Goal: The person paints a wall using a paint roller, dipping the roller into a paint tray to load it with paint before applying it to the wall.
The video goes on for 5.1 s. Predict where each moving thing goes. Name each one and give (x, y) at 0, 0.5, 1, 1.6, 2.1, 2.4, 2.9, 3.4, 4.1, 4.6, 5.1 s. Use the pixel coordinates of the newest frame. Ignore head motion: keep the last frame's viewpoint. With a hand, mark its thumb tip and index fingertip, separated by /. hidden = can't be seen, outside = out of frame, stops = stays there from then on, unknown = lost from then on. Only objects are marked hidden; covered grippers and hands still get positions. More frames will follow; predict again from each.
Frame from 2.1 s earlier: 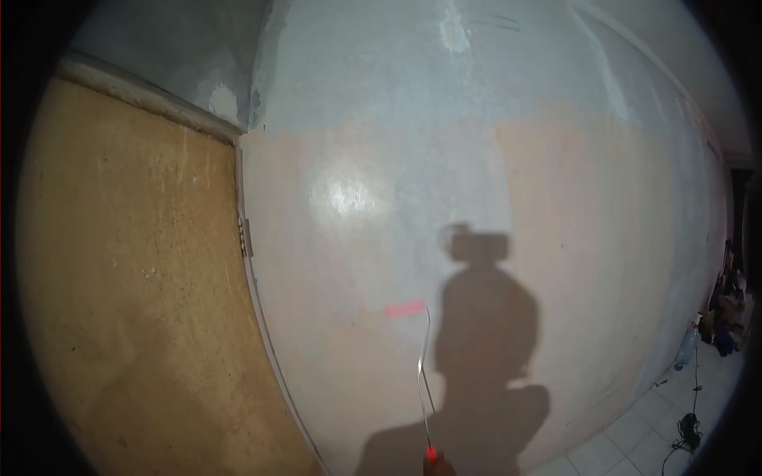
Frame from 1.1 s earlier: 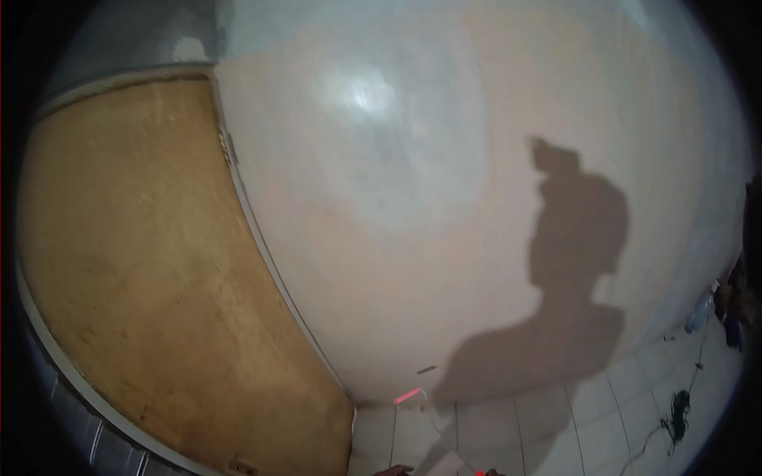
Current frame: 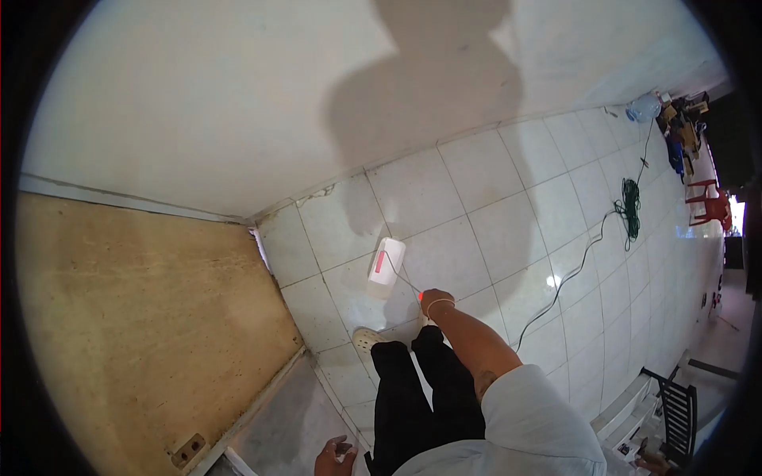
pink paint roller with orange handle: (401, 277) (393, 273) (393, 276) (408, 285) (398, 282) (393, 282) (402, 288) (415, 278) hidden (65, 106) hidden
left hand: (353, 452)/(346, 440) (336, 440)/(329, 428) (337, 441)/(330, 428) (345, 444)/(339, 430) (343, 447)/(337, 434) (338, 445)/(333, 433) (337, 444)/(330, 430) (362, 446)/(347, 427) (176, 432)/(199, 380) (129, 265)/(150, 266) (114, 236)/(139, 237)
right hand: (427, 303)/(429, 302) (410, 293)/(411, 295) (411, 296)/(412, 298) (432, 310)/(434, 309) (416, 305)/(416, 302) (412, 302)/(414, 300) (429, 311)/(430, 307) (490, 344)/(499, 330) (151, 394)/(155, 360) (103, 250)/(120, 237) (87, 220)/(111, 220)

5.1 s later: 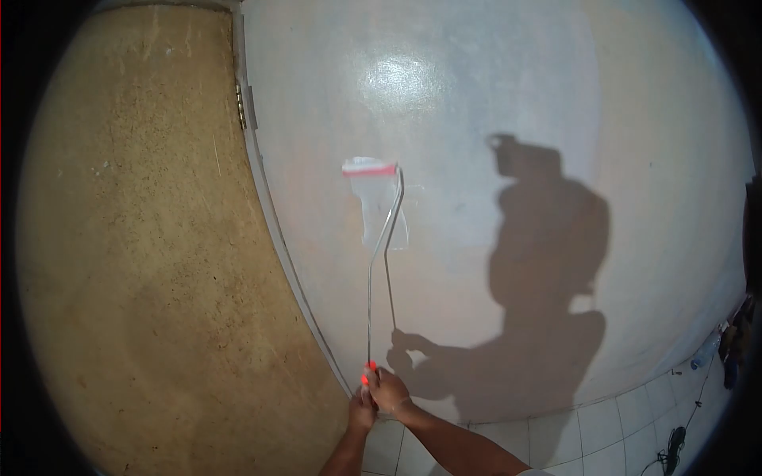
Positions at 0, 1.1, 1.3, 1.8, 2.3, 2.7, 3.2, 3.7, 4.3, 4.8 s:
pink paint roller with orange handle: (370, 269) (343, 286) (357, 339) (351, 356) (334, 352) (320, 315) (295, 235) (285, 246) (306, 256) (366, 361)
left hand: (367, 394)/(377, 404) (339, 386)/(349, 394) (354, 419)/(363, 423) (356, 429)/(361, 429) (333, 422)/(345, 427) (319, 403)/(331, 410) (297, 360)/(308, 378) (288, 366)/(305, 386) (312, 380)/(327, 395) (369, 446)/(371, 447)
right hand: (370, 378)/(374, 387) (338, 372)/(346, 381) (349, 407)/(357, 415) (345, 416)/(356, 423) (330, 414)/(340, 422) (315, 392)/(326, 400) (291, 344)/(304, 355) (285, 349)/(299, 360) (308, 365)/(320, 376) (351, 436)/(360, 439)

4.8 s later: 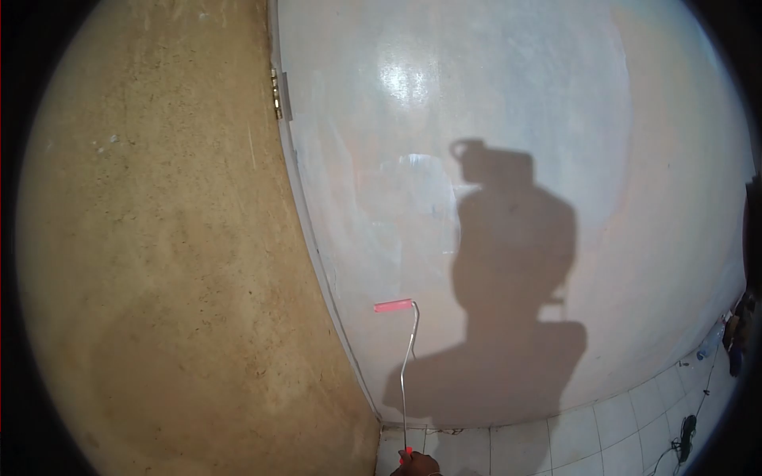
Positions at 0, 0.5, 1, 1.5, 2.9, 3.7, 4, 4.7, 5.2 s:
pink paint roller with orange handle: (402, 371) (412, 360) (425, 296) (448, 274) (423, 322) (450, 211) (445, 348) (417, 298) (399, 343)
left hand: (411, 459)/(411, 459) (411, 447)/(415, 450) (422, 417)/(426, 418) (444, 411)/(446, 410) (442, 431)/(444, 429) (413, 364)/(421, 377) (443, 441)/(447, 441) (425, 413)/(431, 412) (412, 423)/(409, 415)
right hand: (397, 451)/(403, 453) (406, 433)/(411, 438) (418, 405)/(422, 406) (444, 393)/(446, 400) (434, 415)/(438, 423) (421, 348)/(421, 357) (439, 431)/(438, 433) (422, 402)/(428, 412) (402, 420)/(410, 425)

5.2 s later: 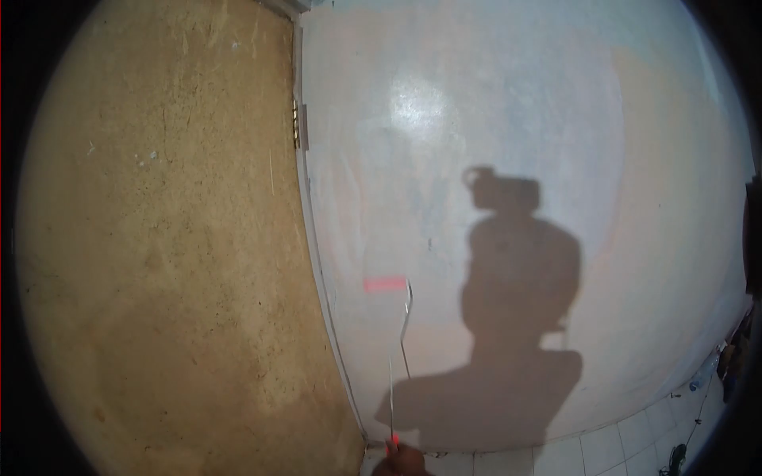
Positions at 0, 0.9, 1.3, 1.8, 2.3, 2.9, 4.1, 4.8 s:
pink paint roller with orange handle: (391, 363) (325, 221) (320, 193) (364, 311) (381, 301) (364, 248) (360, 381) (325, 395)
left hand: (396, 439)/(395, 431) (330, 358)/(344, 372) (319, 334)/(334, 351) (369, 419)/(378, 423) (365, 396)/(383, 400) (356, 362)/(374, 379) (362, 454)/(372, 464) outside
right hand: (387, 434)/(394, 440) (325, 340)/(339, 356) (317, 306)/(331, 329) (362, 405)/(372, 418) (368, 392)/(378, 397) (357, 354)/(368, 370) (356, 448)/(366, 457) (307, 455)/(287, 434)

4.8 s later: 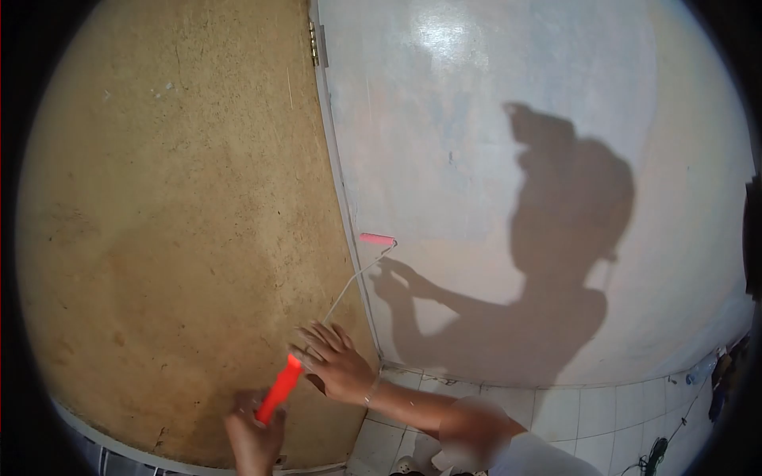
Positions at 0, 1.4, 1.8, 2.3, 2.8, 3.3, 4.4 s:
pink paint roller with orange handle: (337, 302) (332, 214) (372, 288) (404, 283) (404, 201) (401, 246) (380, 184)
left hand: (276, 406)/(264, 395) (169, 247)/(168, 254) (290, 297)/(285, 301) (325, 290)/(322, 295) (209, 202)/(196, 209) (280, 311)/(269, 313) (149, 257)/(147, 263)
right hand: (317, 365)/(299, 342) (252, 261)/(253, 250) (321, 305)/(317, 301) (349, 304)/(340, 301) (341, 240)/(328, 236) (342, 298)/(329, 292) (280, 249)/(267, 233)

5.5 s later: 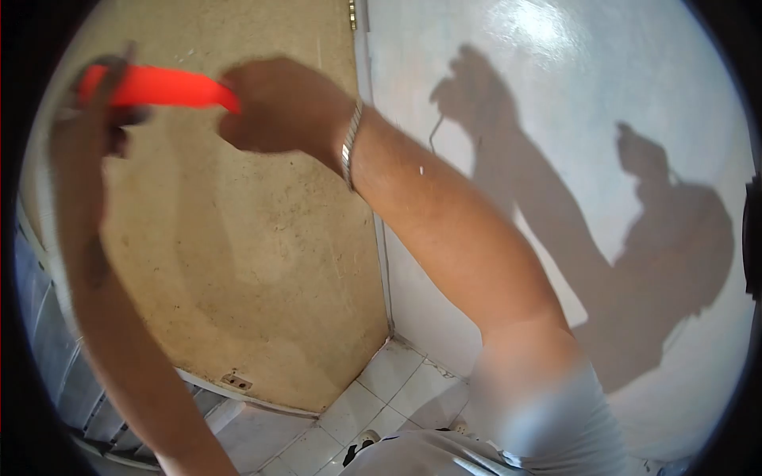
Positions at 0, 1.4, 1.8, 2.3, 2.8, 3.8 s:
pink paint roller with orange handle: (232, 95) (392, 81) (409, 228) (418, 253) (416, 252) (373, 213)
left hand: (123, 67)/(130, 63) outside (327, 467)/(326, 469) (345, 470)/(344, 472) (347, 448)/(341, 447) (362, 427)/(355, 423)
right hand: (246, 123)/(244, 119) outside (393, 201)/(399, 200) (408, 231)/(417, 232) (410, 225)/(420, 230) (361, 183)/(372, 183)

